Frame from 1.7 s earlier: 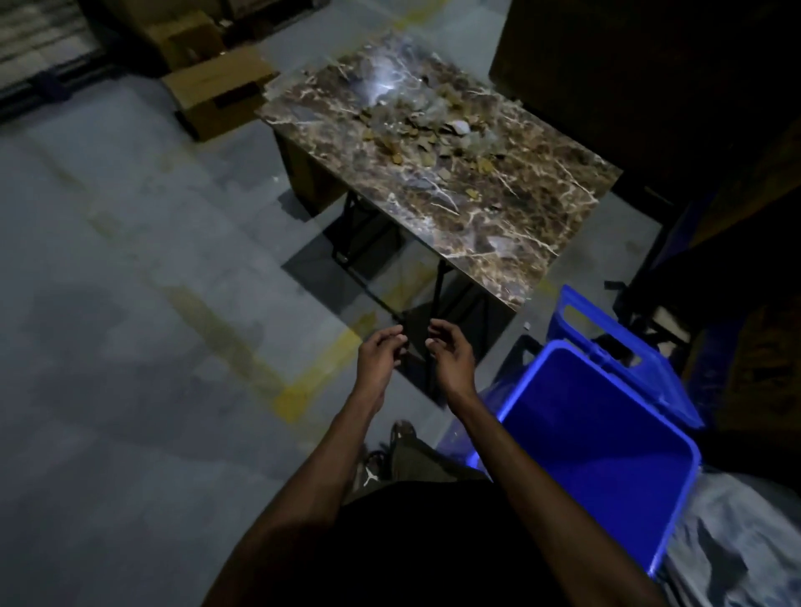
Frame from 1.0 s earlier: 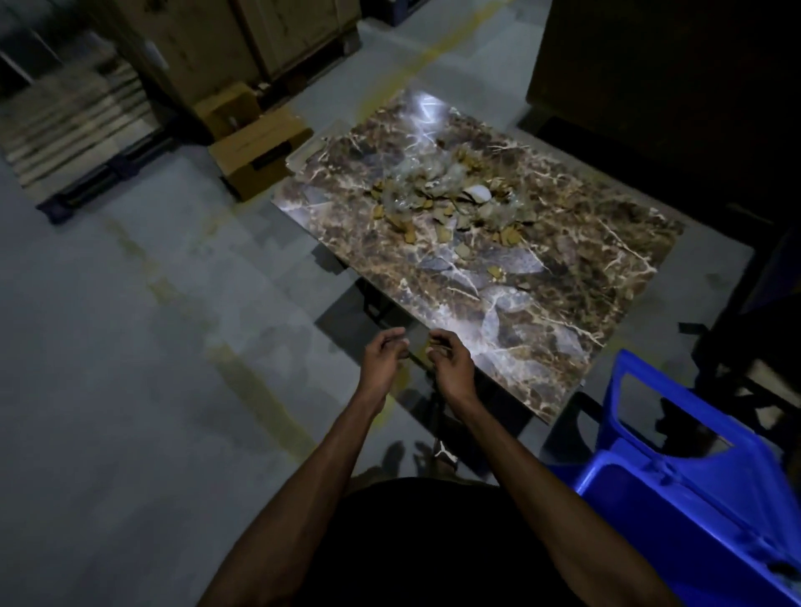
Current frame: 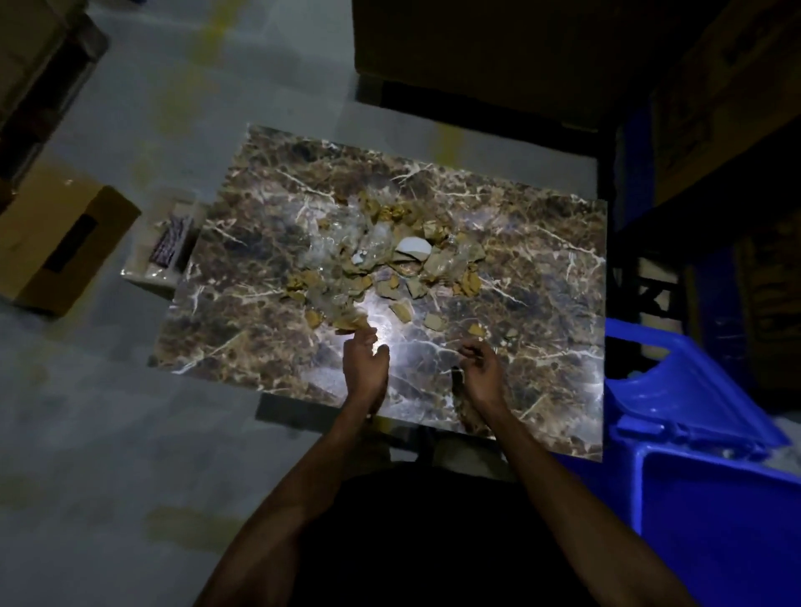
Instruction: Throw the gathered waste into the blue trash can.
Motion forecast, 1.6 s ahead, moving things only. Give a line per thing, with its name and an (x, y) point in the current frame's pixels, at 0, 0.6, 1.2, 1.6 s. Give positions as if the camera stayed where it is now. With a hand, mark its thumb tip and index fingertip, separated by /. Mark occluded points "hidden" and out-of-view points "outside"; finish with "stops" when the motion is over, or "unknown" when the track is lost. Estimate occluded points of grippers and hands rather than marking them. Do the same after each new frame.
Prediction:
handful of cardboard and plastic scraps: (407, 313) (407, 313) (422, 310) (427, 309)
left hand: (383, 348)/(380, 336) (404, 332)/(400, 316) (421, 327)/(403, 308) (412, 328)/(401, 308)
right hand: (463, 365)/(460, 354) (464, 342)/(475, 328) (471, 335)/(480, 315) (460, 334)/(466, 306)

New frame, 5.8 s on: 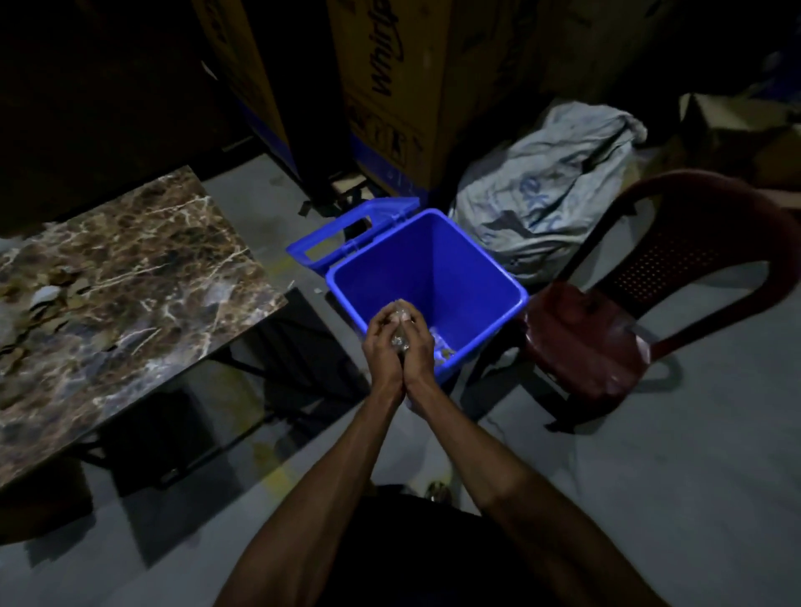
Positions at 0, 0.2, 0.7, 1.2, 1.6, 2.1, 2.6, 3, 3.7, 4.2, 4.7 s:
handful of cardboard and plastic scraps: (399, 332) (420, 328) (438, 323) (421, 329) (427, 352) (427, 352) (427, 352) (427, 352) hidden hidden hidden
left hand: (397, 327)/(398, 316) (427, 313)/(429, 304) (439, 282)/(434, 276) (410, 281)/(407, 275) (428, 295)/(422, 292) (419, 314)/(411, 309) (397, 409)/(385, 405) (352, 482)/(342, 475) (140, 565)/(133, 563) (37, 500)/(38, 495) outside
right hand: (395, 323)/(391, 314) (430, 314)/(423, 305) (443, 282)/(438, 279) (442, 271)/(436, 268) (452, 275)/(444, 270) (426, 305)/(416, 304) (401, 403)/(386, 400) (348, 449)/(333, 448) (156, 518)/(137, 525) (61, 449)/(51, 448) (13, 392)/(12, 386)

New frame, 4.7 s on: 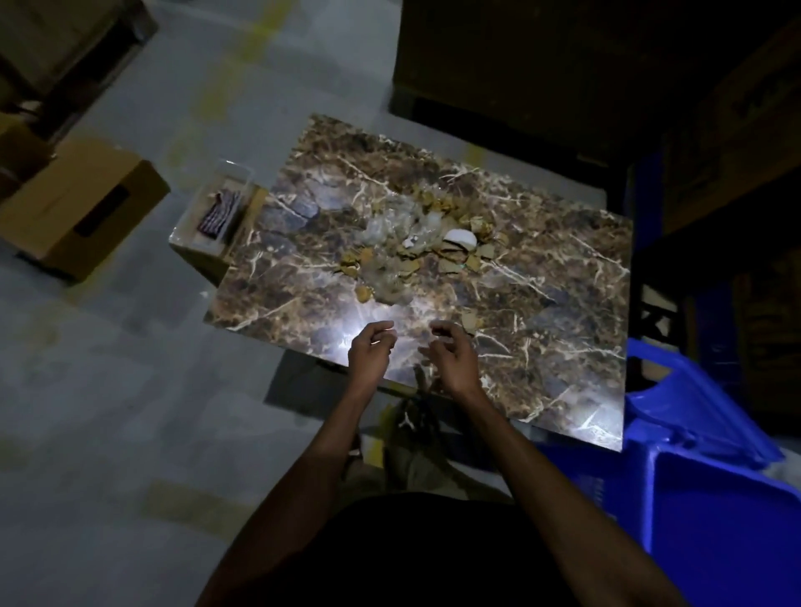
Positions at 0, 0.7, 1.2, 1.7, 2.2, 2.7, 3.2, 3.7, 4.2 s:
handful of clear plastic and cardboard scraps: (388, 288) (388, 288) (387, 286) (388, 292) (384, 286) (373, 290) (384, 292) (375, 303) (375, 307)
left hand: (393, 336)/(396, 329) (378, 313)/(364, 300) (348, 280)/(339, 278) (352, 275)/(344, 268) (360, 264)/(362, 266) (365, 262)/(374, 277) (359, 269)/(355, 278) (365, 270)/(354, 256) (369, 274)/(369, 264)
right hand: (434, 341)/(432, 331) (439, 324)/(450, 313) (423, 298)/(431, 288) (420, 296)/(424, 282) (391, 270)/(393, 267) (376, 277)/(365, 279) (409, 276)/(408, 276) (388, 272)/(397, 263) (375, 271)/(376, 265)

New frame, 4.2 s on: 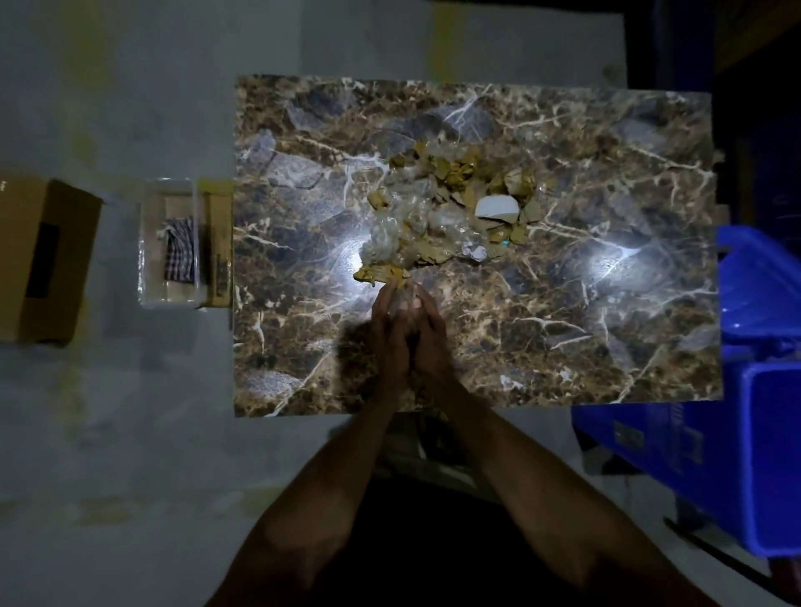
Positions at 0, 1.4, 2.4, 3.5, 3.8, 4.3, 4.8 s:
handful of clear plastic and cardboard scraps: (407, 307) outside (787, 439) (700, 444) (700, 444) (700, 444) hidden
left hand: (405, 307)/(397, 288) outside outside outside outside (720, 509)/(724, 496) (564, 515)/(556, 499)
right hand: (412, 306)/(408, 292) outside outside outside outside (758, 517)/(750, 504) (586, 493)/(578, 487)

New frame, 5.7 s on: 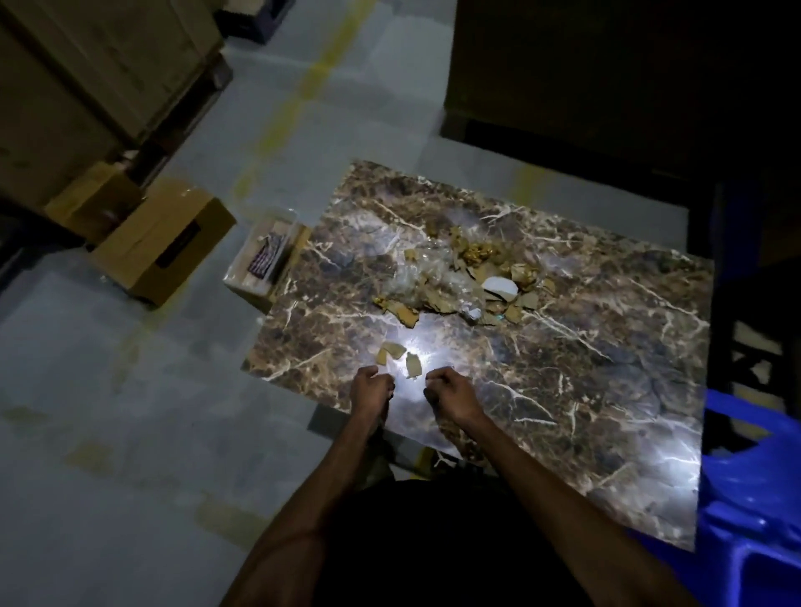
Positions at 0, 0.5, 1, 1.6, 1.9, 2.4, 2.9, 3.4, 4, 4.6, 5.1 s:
bunch of crumpled clear plastic and cardboard: (413, 285) (413, 285) (419, 288) (413, 304) (404, 308) (403, 308) (408, 298) (423, 248) (447, 246) (463, 260) (514, 366)
left hand: (390, 382)/(381, 388) (368, 325)/(368, 310) (375, 297)/(373, 279) (389, 303)/(389, 274) (389, 323)/(378, 296) (385, 302)/(380, 285) (392, 295)/(395, 287) (402, 256)/(394, 242) (425, 258)/(426, 249) (443, 291)/(446, 284) (482, 399)/(484, 384)
right hand: (428, 385)/(426, 384) (403, 343)/(406, 328) (418, 317)/(421, 307) (410, 330)/(432, 319) (394, 336)/(413, 326) (408, 313)/(420, 302) (407, 293)/(409, 287) (416, 254)/(418, 263) (441, 262)/(450, 243) (462, 293)/(466, 279) (504, 420)/(507, 410)

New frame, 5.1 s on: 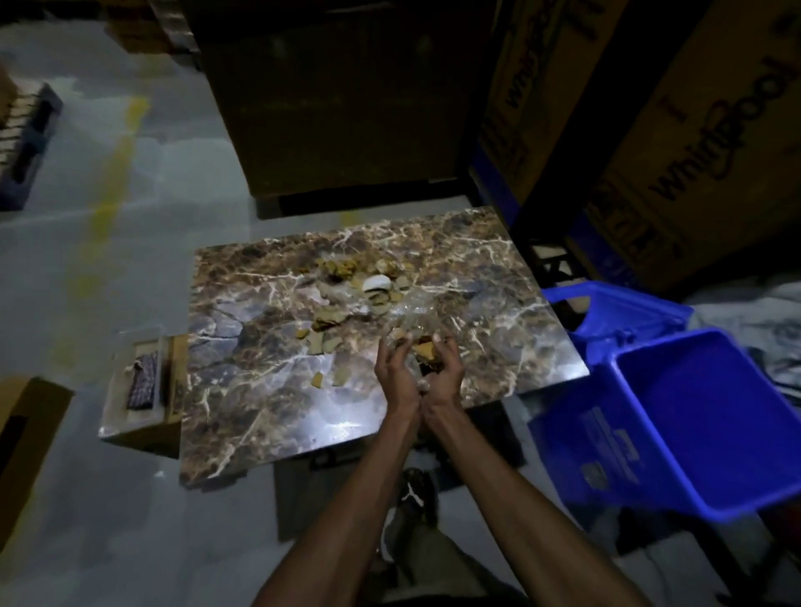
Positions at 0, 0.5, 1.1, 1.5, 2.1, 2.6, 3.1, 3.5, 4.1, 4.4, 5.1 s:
bunch of crumpled clear plastic and cardboard: (421, 333) (507, 380) (661, 432) (687, 442) (625, 429) (622, 457) (622, 457) (622, 457) hidden hidden hidden
left hand: (408, 341)/(404, 336) (571, 423)/(559, 413) outside outside (749, 404)/(753, 404) (757, 421)/(736, 416) (764, 467)/(764, 460) (714, 573)/(705, 560) (537, 595)/(526, 582) (450, 497)/(443, 488) (350, 376)/(351, 380)
right hand: (429, 341)/(426, 333) (593, 424)/(590, 413) outside outside (759, 411)/(742, 410) (764, 416)/(757, 415) (767, 459)/(754, 459) (723, 548)/(721, 554) (545, 543)/(543, 552) (459, 450)/(455, 459) (375, 364)/(367, 362)

